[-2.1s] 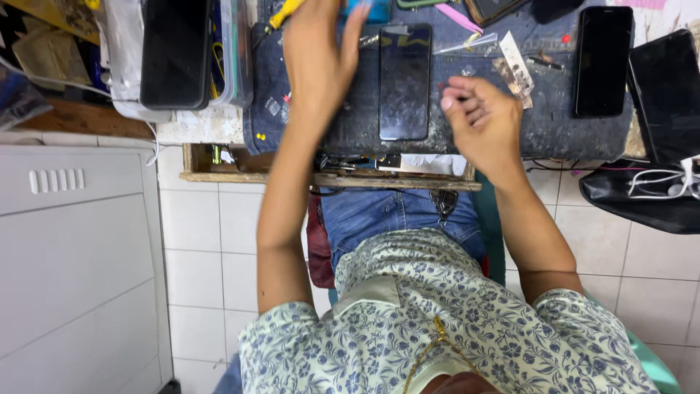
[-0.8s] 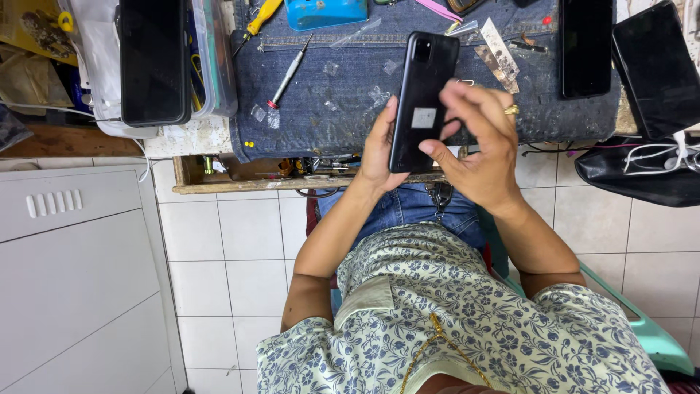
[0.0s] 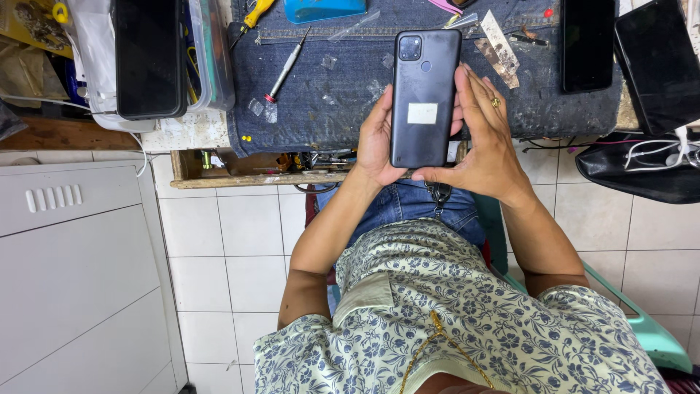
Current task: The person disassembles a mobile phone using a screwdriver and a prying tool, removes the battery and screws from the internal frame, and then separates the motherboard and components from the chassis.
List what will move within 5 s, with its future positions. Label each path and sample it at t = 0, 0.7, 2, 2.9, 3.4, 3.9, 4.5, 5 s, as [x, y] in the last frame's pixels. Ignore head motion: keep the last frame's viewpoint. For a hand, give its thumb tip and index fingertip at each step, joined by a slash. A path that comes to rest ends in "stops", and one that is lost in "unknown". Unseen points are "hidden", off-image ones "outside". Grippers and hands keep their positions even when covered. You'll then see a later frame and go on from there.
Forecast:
dark smartphone with white battery inside: [423, 98] [420, 96] [409, 111] [402, 111] [411, 124] [378, 90] [379, 97] [395, 94]
left hand: [388, 85]/[445, 83] [385, 88]/[437, 82] [442, 121]/[402, 42] [428, 113]/[393, 41] [435, 140]/[427, 65] [399, 86]/[385, 53] [400, 91]/[390, 61] [418, 93]/[378, 27]
right hand: [416, 186]/[463, 70] [414, 179]/[457, 69] [500, 175]/[494, 160] [507, 277]/[507, 270] [509, 256]/[500, 247] [484, 34]/[473, 36] [535, 78]/[538, 60] [530, 72]/[542, 71]

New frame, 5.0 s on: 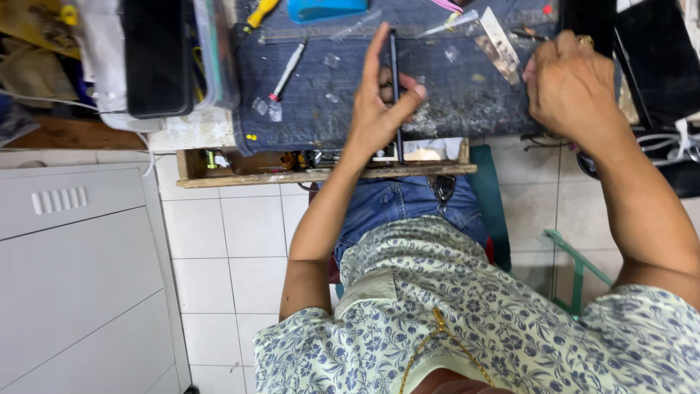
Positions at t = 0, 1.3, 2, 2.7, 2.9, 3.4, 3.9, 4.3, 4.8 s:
dark smartphone with white battery inside: [396, 95] [417, 111] [382, 111] [415, 112] [426, 110] [430, 85] stops
left hand: [419, 94]/[379, 32] [439, 107]/[406, 45] [407, 107]/[373, 50] [418, 97]/[407, 42] [430, 90]/[422, 39] [389, 57]/[387, 37] [393, 52]/[392, 43] [392, 49]/[394, 41] [376, 50]/[384, 41]
right hand: [528, 73]/[539, 72] [433, 79]/[434, 75] [508, 160]/[501, 154] [553, 170]/[533, 148] [541, 170]/[556, 121] [432, 88]/[454, 35] stops

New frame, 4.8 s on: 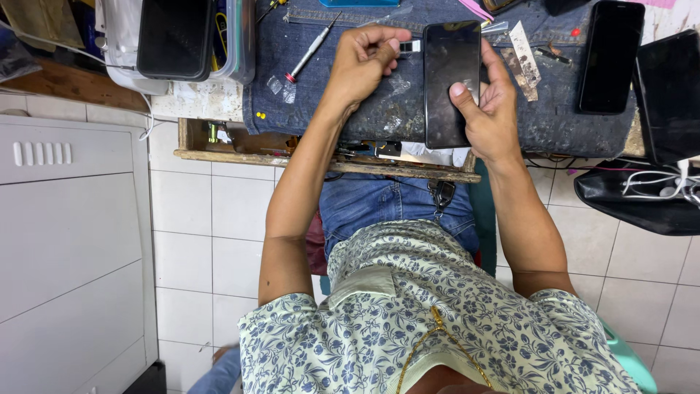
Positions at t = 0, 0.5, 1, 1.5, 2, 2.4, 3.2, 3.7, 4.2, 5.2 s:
dark smartphone with white battery inside: [452, 84] [449, 87] [461, 110] [433, 40] [422, 45] [418, 44] [441, 42] [452, 53] [458, 65] [459, 83]
small SIM card tray: [409, 46] [343, 54] stops
left hand: [399, 42]/[408, 34] [326, 56]/[317, 52] [436, 139]/[483, 41] [452, 55]/outside [441, 43]/outside [431, 48]/outside [437, 54]/outside [476, 91]/[424, 4] [479, 102]/[433, 18] [485, 114]/[457, 48]
right hand: [450, 85]/[476, 38] [448, 88]/[474, 42] [449, 86]/[438, 60] [527, 35]/[461, 30] [425, 104]/[428, 69] [423, 110]/[426, 74] [473, 26]/outside [498, 55]/[507, 48] [506, 80]/[510, 66] [485, 92]/[461, 40]

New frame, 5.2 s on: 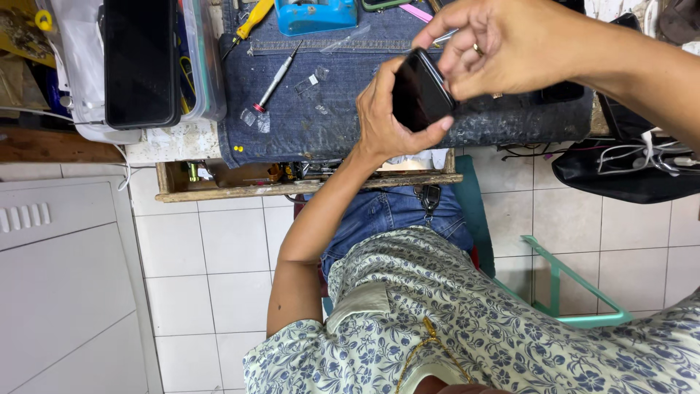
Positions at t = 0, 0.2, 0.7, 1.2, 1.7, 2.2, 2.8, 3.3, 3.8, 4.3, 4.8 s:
dark smartphone with white battery inside: [421, 92] [430, 107] [437, 48] [386, 60] [399, 76] [410, 71] [441, 108] [404, 40] [399, 52] [395, 58] [409, 90]
left hand: [450, 117]/[413, 60] [452, 132]/[422, 73] [414, 105]/[362, 19] [404, 64]/[344, 3] [411, 92]/[367, 10] [412, 110]/[379, 36] [416, 153]/[434, 81] [436, 62]/outside [398, 90]/[382, 20] [394, 97]/[374, 23] [284, 95]/[274, 82]
right hand: [447, 97]/[416, 52] [440, 84]/[423, 72] [486, 74]/[482, 60] [415, 124]/[418, 117] [424, 58]/[416, 17] [460, 64]/[462, 61] [477, 81]/[462, 73] [463, 65]/[473, 28] [403, 125]/[417, 49] [404, 132]/[414, 54] [412, 144]/[429, 84]

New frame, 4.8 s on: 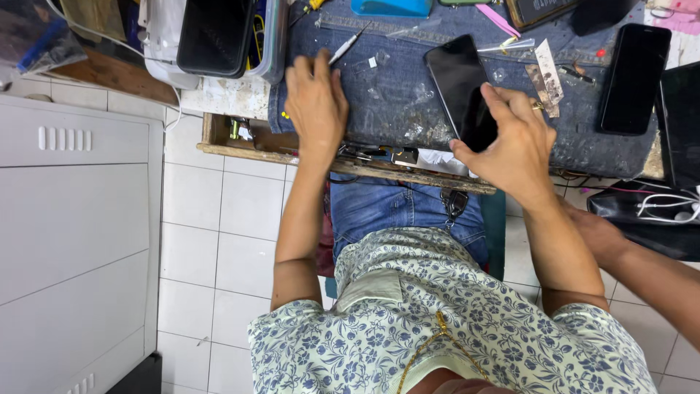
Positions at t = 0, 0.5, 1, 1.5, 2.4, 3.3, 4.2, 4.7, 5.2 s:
dark smartphone with white battery inside: [464, 92] [471, 88] [471, 88] [457, 77] [457, 86] [504, 67] [487, 80] [468, 79] [468, 79]
dark grey phone back cover: hidden hidden hidden hidden [462, 85] [449, 79] [345, 69] [326, 74] [352, 65]
small SIM card tray: [369, 63] [369, 63] [369, 63] [369, 63] [369, 63] [369, 63] [369, 63] [369, 63] [418, 26]
left hand: [339, 72]/[332, 58] [341, 75]/[336, 73] [346, 76]/[341, 75] [352, 77]/[336, 59] [448, 103]/[445, 38] [445, 82]/[449, 38] [342, 77]/[331, 26] [325, 81]/[309, 37] [353, 77]/[328, 35]
right hand: [455, 147]/[487, 89] [498, 150]/[504, 135] [460, 193]/[462, 182] [448, 123]/[478, 77] [462, 122]/[474, 70] [521, 95]/[502, 59] [490, 96]/[484, 73] [387, 55]/[389, 45] [426, 29]/[425, 30]

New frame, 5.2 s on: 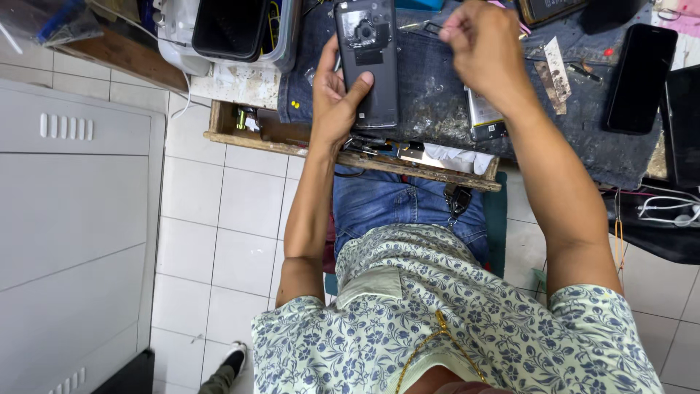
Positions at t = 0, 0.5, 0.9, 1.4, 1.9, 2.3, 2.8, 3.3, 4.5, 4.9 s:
dark smartphone with white battery inside: [485, 101] [485, 101] [485, 101] [460, 100] [443, 93] stops
dark grey phone back cover: [367, 63] [371, 71] [379, 83] stops
silver precision screwdriver with red cap: hidden hidden [349, 36] [351, 49] [501, 47] [478, 46] [448, 56] [442, 60] [494, 11] [494, 6]
small SIM card tray: [433, 28] [375, 76] [386, 70] stops
left hand: [370, 76]/[348, 33] [358, 76]/[343, 41] [343, 72]/[330, 55] [344, 79]/[340, 74] [459, 160]/[455, 112] [442, 154]/[462, 126] [436, 157]/[456, 128] [446, 169]/[451, 136] [450, 108]/[444, 82] [465, 152]/[464, 117]
right hand: [445, 31]/[445, 33] [388, 67]/[388, 61] [509, 85]/[530, 58] [431, 156]/[479, 112] [492, 57]/[514, 19] [470, 52]/[497, 7] [440, 68]/[457, 35] [445, 62]/[442, 39] [494, 13]/outside [495, 10]/outside

